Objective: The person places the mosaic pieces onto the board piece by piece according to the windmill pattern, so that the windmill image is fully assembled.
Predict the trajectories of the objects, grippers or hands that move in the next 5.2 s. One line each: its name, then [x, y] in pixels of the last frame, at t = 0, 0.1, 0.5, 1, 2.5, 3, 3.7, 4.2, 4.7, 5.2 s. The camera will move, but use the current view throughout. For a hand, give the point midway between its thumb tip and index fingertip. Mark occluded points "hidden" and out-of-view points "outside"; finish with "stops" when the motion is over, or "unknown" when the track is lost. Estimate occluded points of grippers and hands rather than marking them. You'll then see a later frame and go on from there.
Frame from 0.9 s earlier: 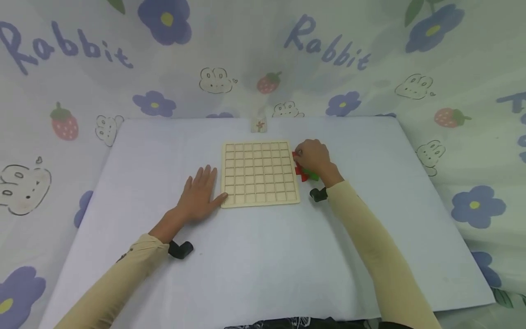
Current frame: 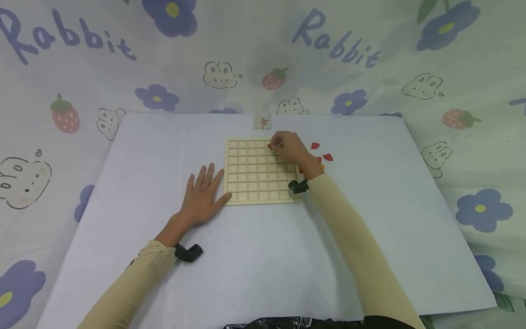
red quarter-circle mosaic piece: [270, 146] [267, 146] [263, 150] stops
red quarter-circle mosaic piece: [315, 145] [315, 145] [315, 145] [315, 145] hidden [315, 145] [307, 145] [309, 145] [290, 145] [267, 157]
right hand: [266, 146] [264, 145] [257, 147] [255, 147] [294, 144] [312, 146] [306, 145] [306, 146] [287, 147] [262, 159]

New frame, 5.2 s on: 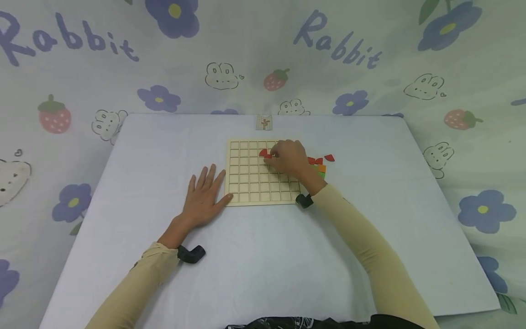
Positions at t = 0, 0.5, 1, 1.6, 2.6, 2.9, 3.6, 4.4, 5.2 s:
red quarter-circle mosaic piece: [319, 161] [319, 161] [319, 161] [319, 161] [319, 161] [319, 161] [319, 162] [322, 166] [308, 153]
right hand: [264, 159] [260, 164] [261, 166] [259, 160] [314, 152] [317, 158] [318, 162] [318, 167] [302, 154]

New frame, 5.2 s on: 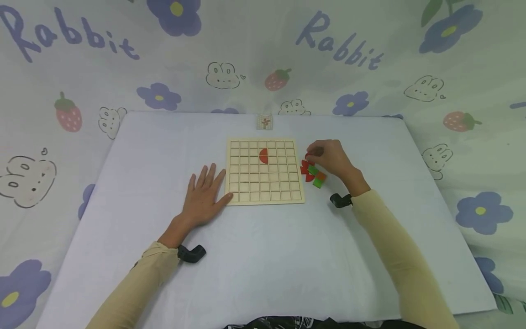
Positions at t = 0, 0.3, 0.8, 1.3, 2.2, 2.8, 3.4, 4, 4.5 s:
red quarter-circle mosaic piece: [309, 154] [289, 151] [275, 155] [272, 158] stops
right hand: [303, 155] [283, 151] [269, 157] [265, 162] [268, 159] [268, 159] [288, 157] [326, 158] [311, 161]

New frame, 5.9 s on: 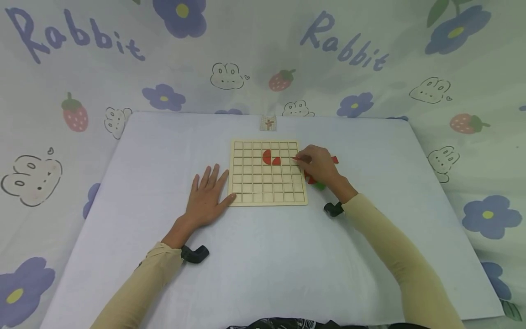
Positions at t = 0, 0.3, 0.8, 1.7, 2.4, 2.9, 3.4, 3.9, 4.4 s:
red quarter-circle mosaic piece: [296, 158] [288, 159] stops
red quarter-circle mosaic piece: [334, 160] [334, 160] [334, 160] [334, 160] [334, 159] [333, 159] [328, 159] [314, 153] [294, 162]
right hand: [292, 160] [284, 162] [279, 165] [282, 162] [318, 157] [331, 160] [326, 158] [311, 154] [289, 158]

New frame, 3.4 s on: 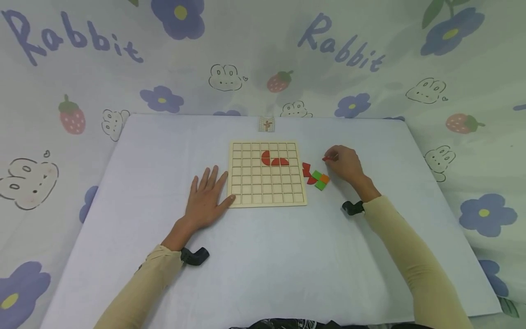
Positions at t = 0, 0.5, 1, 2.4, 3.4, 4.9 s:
red quarter-circle mosaic piece: [326, 159] [312, 154] [293, 162] [275, 172] stops
red quarter-circle mosaic piece: [306, 166] [306, 166] hidden hidden [307, 174] [282, 178]
right hand: [324, 158] [309, 155] [288, 158] [287, 168] [303, 171] [278, 177]

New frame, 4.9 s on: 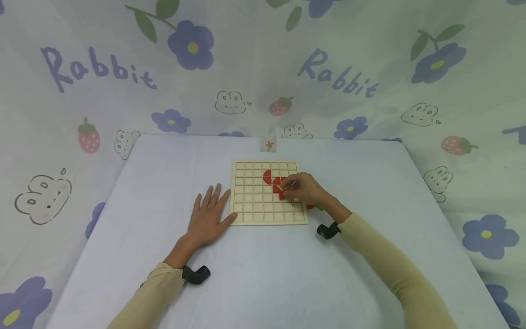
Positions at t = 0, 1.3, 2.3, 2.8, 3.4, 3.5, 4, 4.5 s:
red quarter-circle mosaic piece: hidden hidden [308, 196] [307, 196] [299, 189] [295, 189] [273, 185] [268, 188]
right hand: [279, 193] [273, 199] [302, 194] [302, 199] [293, 190] [288, 190] [271, 186] [264, 187]

